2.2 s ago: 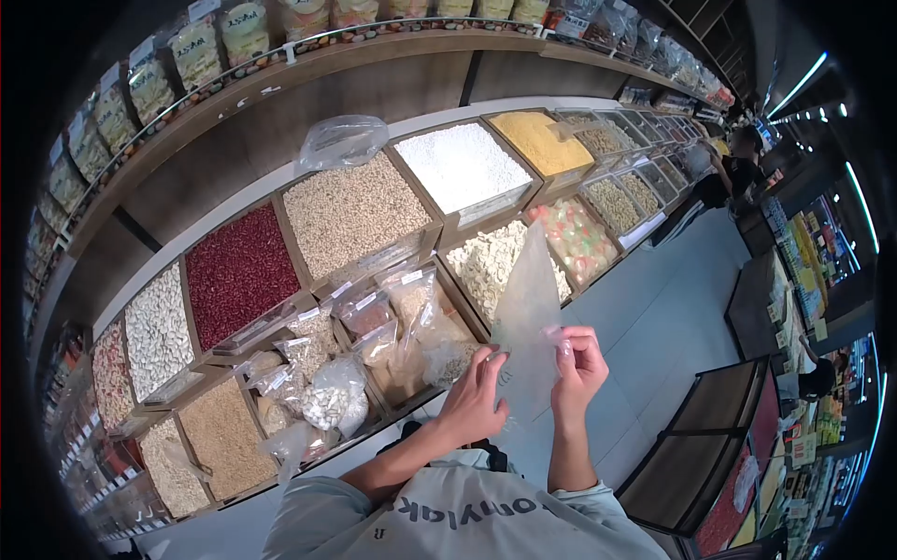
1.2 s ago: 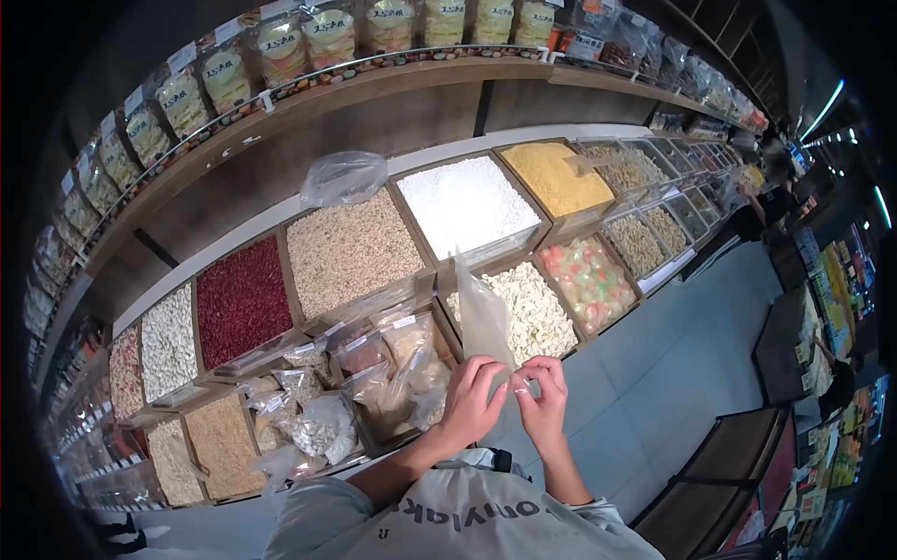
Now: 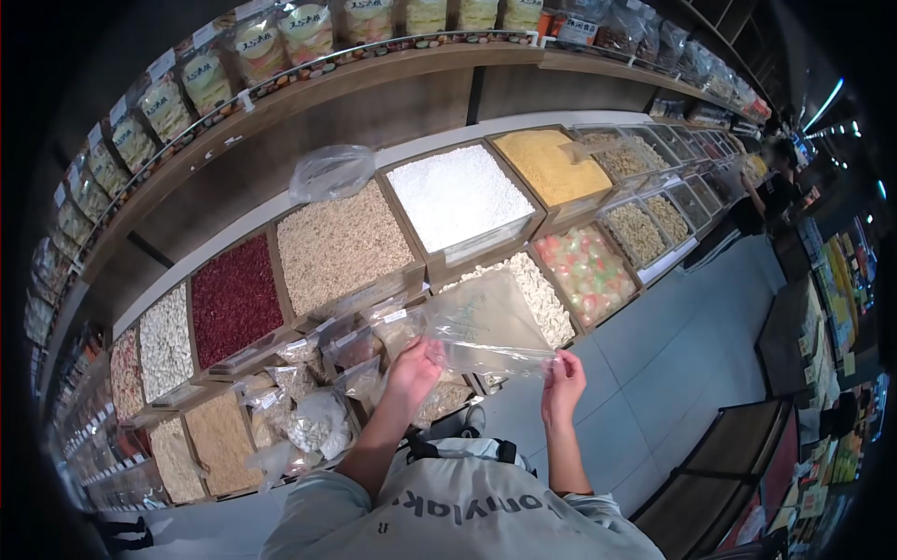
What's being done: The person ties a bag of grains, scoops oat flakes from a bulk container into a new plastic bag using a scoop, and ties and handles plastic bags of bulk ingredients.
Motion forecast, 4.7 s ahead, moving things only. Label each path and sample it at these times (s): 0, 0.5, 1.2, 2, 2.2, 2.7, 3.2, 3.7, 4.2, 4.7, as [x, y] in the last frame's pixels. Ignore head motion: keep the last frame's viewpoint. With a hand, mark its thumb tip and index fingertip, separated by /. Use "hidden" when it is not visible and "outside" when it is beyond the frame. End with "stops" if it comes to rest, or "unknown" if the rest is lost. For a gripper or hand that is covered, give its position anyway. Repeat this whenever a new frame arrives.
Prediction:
clear plastic bag with green print: [491, 329] [499, 331] [483, 356] [508, 352] [497, 372] [516, 361] [513, 377] [491, 342] [506, 328] [490, 351]
left hand: [423, 339]/[425, 334] [452, 369]/[455, 364] [417, 327]/[427, 335] [449, 360]/[449, 369] [432, 344]/[439, 358] [456, 375]/[468, 346] [479, 362]/[475, 362] [459, 366]/[452, 356] [429, 339]/[436, 334] [430, 339]/[436, 330]
right hand: [557, 359]/[557, 352] [576, 344]/[571, 335] [559, 356]/[557, 363] [581, 349]/[577, 357] [571, 353]/[568, 363] [593, 348]/[586, 333] [580, 347]/[563, 334] [546, 352]/[542, 349] [565, 343]/[563, 325] [556, 352]/[550, 342]

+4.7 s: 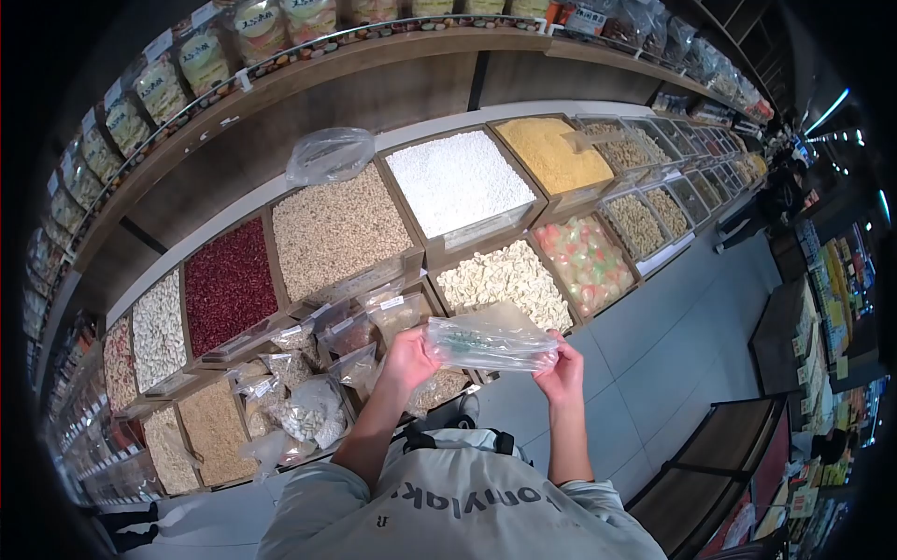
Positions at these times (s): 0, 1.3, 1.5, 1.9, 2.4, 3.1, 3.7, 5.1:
clear plastic bag with green print: [491, 340] [503, 345] [509, 344] [482, 327] [475, 332] [441, 351] [394, 364] [414, 116]
left hand: [429, 326]/[436, 317] [437, 335]/[442, 311] [474, 366]/[474, 318] [457, 328]/[454, 327] [435, 323]/[433, 313] [413, 338]/[414, 329] [359, 336]/[358, 333] [416, 312]/[398, 299]
right hand: [557, 343]/[551, 332] [573, 322]/[550, 310] [569, 321]/[545, 311] [542, 329]/[545, 311] [533, 338]/[529, 331] [480, 367]/[490, 339] [425, 392]/[432, 365] [462, 112]/[470, 106]

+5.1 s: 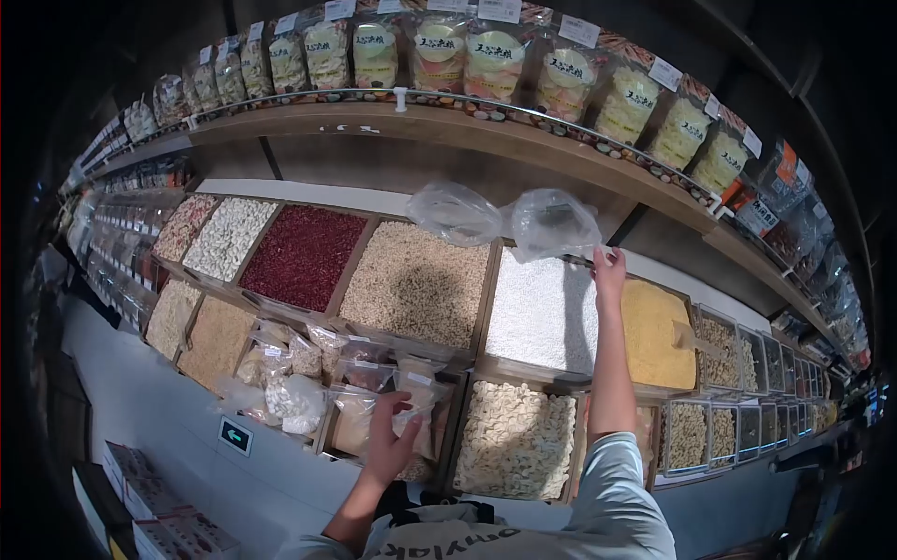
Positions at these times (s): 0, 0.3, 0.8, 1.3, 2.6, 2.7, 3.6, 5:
left hand: [416, 418]/[410, 398] [394, 404]/[388, 387] [193, 559]/[196, 557] [138, 470]/[127, 446] [379, 450]/[381, 447] [380, 447]/[382, 440] [373, 455]/[383, 437] [394, 486]/[393, 448]
right hand: [593, 253]/[606, 249] [568, 300]/[571, 286] outside outside [392, 455]/[389, 443] [397, 456]/[395, 447] [405, 463]/[403, 453] [413, 469]/[410, 462]

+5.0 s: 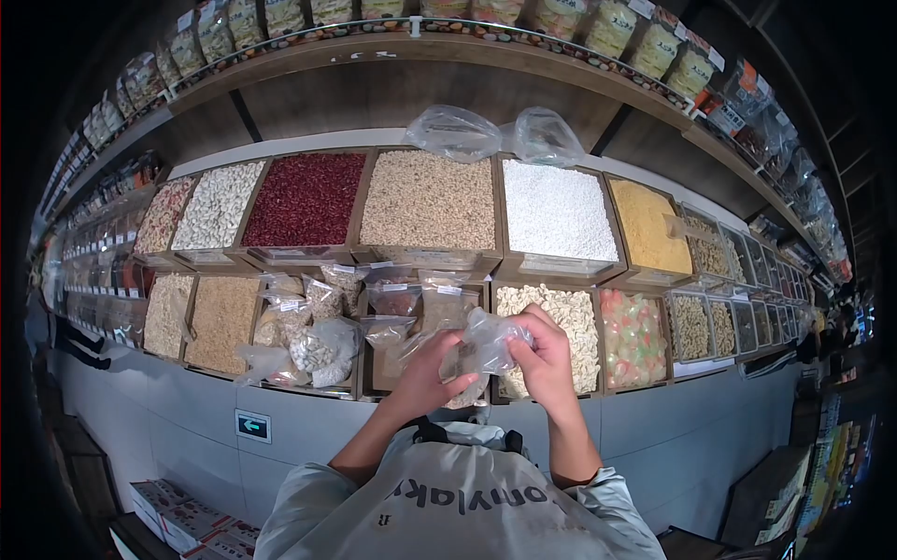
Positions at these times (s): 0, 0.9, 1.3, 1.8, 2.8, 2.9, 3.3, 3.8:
crumpled clear bag with some grains: [474, 353] [457, 364] [456, 349] [454, 376] [464, 384] [466, 381] [476, 384] [561, 400]
left hand: [475, 378]/[468, 336] [425, 355]/[445, 345] [417, 352]/[433, 343] [429, 340]/[434, 347] [443, 351]/[442, 360] [451, 348]/[450, 353] [485, 338]/[480, 351] [625, 312]/[626, 330]
right hand: [506, 338]/[502, 331] [495, 359]/[495, 356] [501, 342]/[499, 349] [495, 343]/[495, 358] [498, 371]/[513, 372] [493, 370]/[510, 370] [545, 342]/[554, 333] [537, 359]/[534, 348]

